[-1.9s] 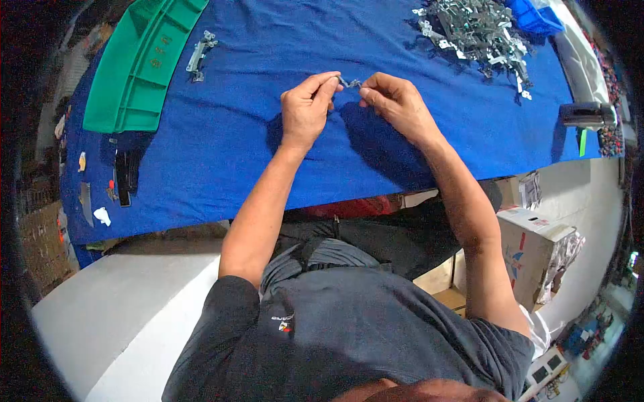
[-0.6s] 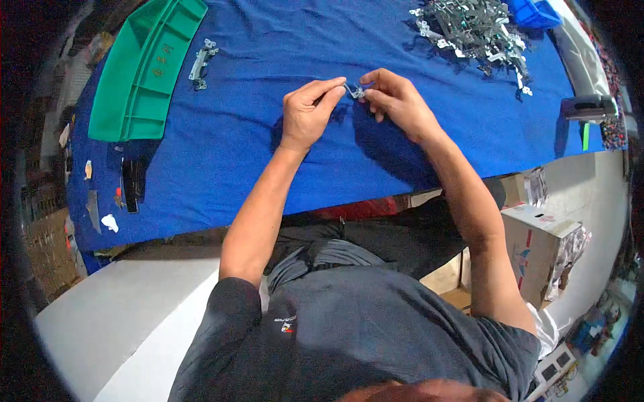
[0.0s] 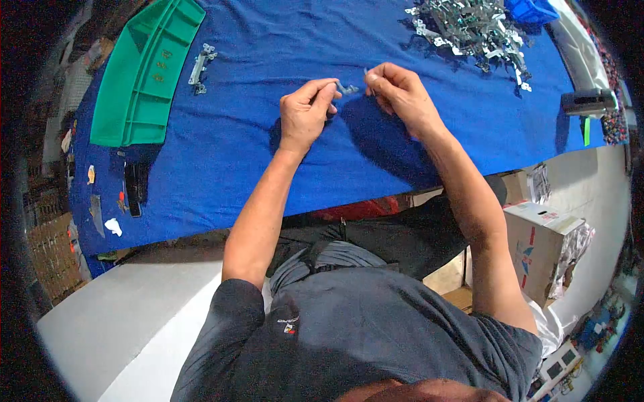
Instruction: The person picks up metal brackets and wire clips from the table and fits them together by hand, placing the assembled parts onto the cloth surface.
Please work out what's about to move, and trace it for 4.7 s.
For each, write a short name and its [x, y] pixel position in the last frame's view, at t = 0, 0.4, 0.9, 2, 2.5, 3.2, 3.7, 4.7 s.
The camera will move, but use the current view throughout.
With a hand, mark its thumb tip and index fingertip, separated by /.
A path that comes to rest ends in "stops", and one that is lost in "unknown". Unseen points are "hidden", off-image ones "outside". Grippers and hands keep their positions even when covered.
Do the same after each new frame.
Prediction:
right hand: [367, 77]/[364, 85] [357, 94]/[358, 98] [359, 95]/[361, 99] [356, 92]/[355, 97] [362, 92]/[358, 94] [361, 86]/[359, 91] [360, 95]/[360, 97] [357, 92]/[356, 97]

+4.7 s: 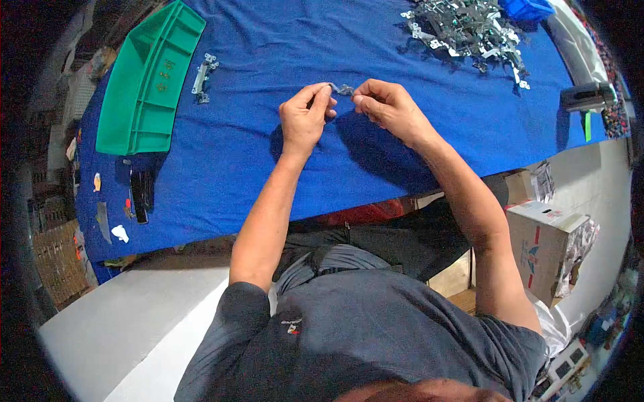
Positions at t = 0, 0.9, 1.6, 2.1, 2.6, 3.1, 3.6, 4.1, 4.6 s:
bent metal bracket: [341, 89] [357, 107] [344, 92] [346, 93] [354, 100] [342, 91] [346, 95] [349, 97] [339, 88]
thin metal pin: hidden [366, 97] hidden hidden hidden hidden hidden hidden [360, 84]
left hand: [328, 89]/[331, 87] [343, 101]/[343, 95] [332, 91]/[333, 87] [335, 92]/[333, 87] [341, 97]/[340, 90] [329, 89]/[330, 86] [332, 92]/[331, 88] [337, 95]/[335, 88] [331, 90]/[330, 86]
right hand: [355, 97]/[354, 103] [361, 87]/[359, 92] [356, 96]/[357, 104] [358, 98]/[362, 100] [361, 90]/[363, 86] [356, 98]/[356, 101] [359, 100]/[359, 102] [357, 99]/[355, 94] [364, 88]/[363, 95]

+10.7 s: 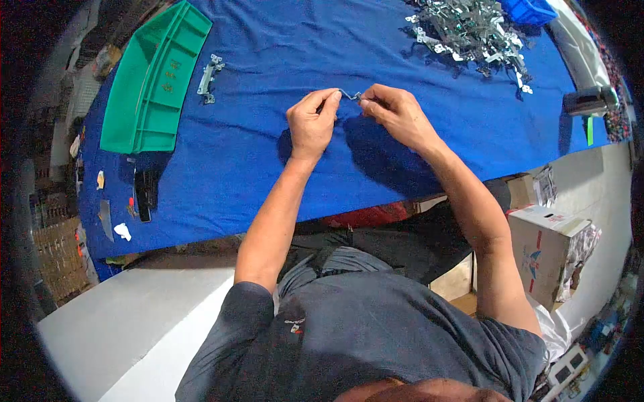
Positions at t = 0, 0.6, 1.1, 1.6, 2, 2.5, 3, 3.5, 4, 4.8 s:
bent metal bracket: [349, 95] [354, 101] [360, 105] [218, 74] [222, 76] [217, 84] stops
bent metal bracket: hidden hidden hidden hidden hidden hidden hidden [361, 58] [385, 41] [336, 57]
tangled bunch of metal brackets: hidden hidden hidden [444, 37] [444, 37] [431, 44] [428, 45] [413, 40] [433, 37] [429, 39]
left hand: [337, 94]/[337, 91] [342, 97]/[340, 91] [346, 103]/[345, 97] [218, 78]/[214, 72] [224, 77]/[217, 61] [317, 95]/[312, 81] [325, 93]/[324, 83] [327, 94]/[324, 85] [368, 74]/[365, 58] [327, 70]/[323, 56]
right hand: [363, 103]/[364, 104] [365, 103]/[365, 94] [371, 86]/[372, 90] [367, 94]/[371, 92] [407, 60]/[410, 56] [382, 75]/[384, 71] [399, 65]/[394, 65] [394, 68]/[387, 66] [439, 57]/[443, 56] [397, 71]/[402, 68]

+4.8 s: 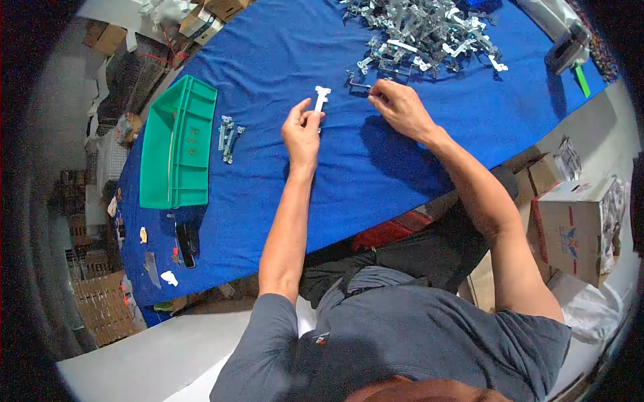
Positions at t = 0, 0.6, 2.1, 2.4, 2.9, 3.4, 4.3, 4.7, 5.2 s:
bent metal bracket: [320, 102] [338, 131] [340, 141] [343, 143] [332, 134] [332, 135] [345, 145] [330, 134] [337, 141]
thin metal pin: hidden hidden hidden hidden [356, 131] [345, 134] [343, 132] [342, 131] hidden
left hand: [315, 114]/[310, 103] [329, 140]/[333, 129] [337, 149]/[332, 132] [339, 151]/[336, 137] [327, 140]/[327, 131] [324, 140]/[324, 131] [339, 153]/[338, 138] [322, 139]/[322, 132] [330, 146]/[329, 134]
right hand: [370, 98]/[375, 94] [349, 123]/[348, 128] [353, 138]/[348, 134] [349, 139]/[346, 141] [350, 122]/[349, 126] [349, 139]/[352, 141] [345, 135]/[346, 140] [346, 133]/[349, 140] [350, 140]/[350, 142]

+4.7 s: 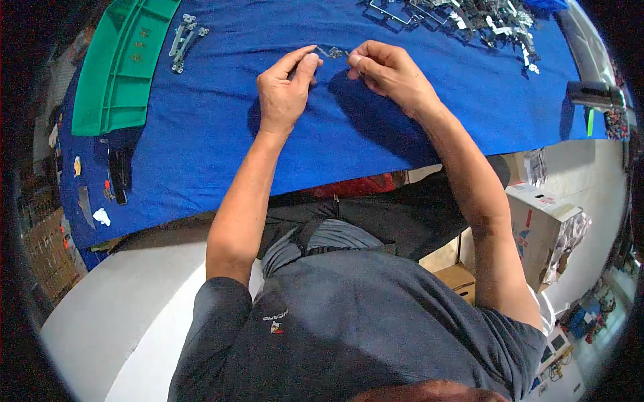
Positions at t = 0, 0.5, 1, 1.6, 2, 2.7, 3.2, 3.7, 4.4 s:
bent metal bracket: [327, 52] [334, 64] [338, 69] [326, 52] [327, 53] [335, 64] [340, 70] [328, 51] [335, 62]
thin metal pin: [345, 53] hidden hidden [371, 33] [343, 58] hidden hidden [354, 70] hidden
left hand: [315, 56]/[315, 48] [323, 67]/[326, 52] [326, 74]/[330, 58] [311, 56]/[314, 48] [314, 56]/[316, 50] [324, 69]/[326, 57] [328, 74]/[331, 60] [313, 55]/[318, 50] [323, 66]/[324, 53]
right hand: [351, 58]/[349, 67] [351, 67]/[348, 70] [350, 65]/[342, 69] [369, 41]/[365, 48] [348, 64]/[347, 72] [351, 64]/[343, 66] [350, 65]/[347, 71] [350, 61]/[347, 68] [351, 68]/[349, 69]

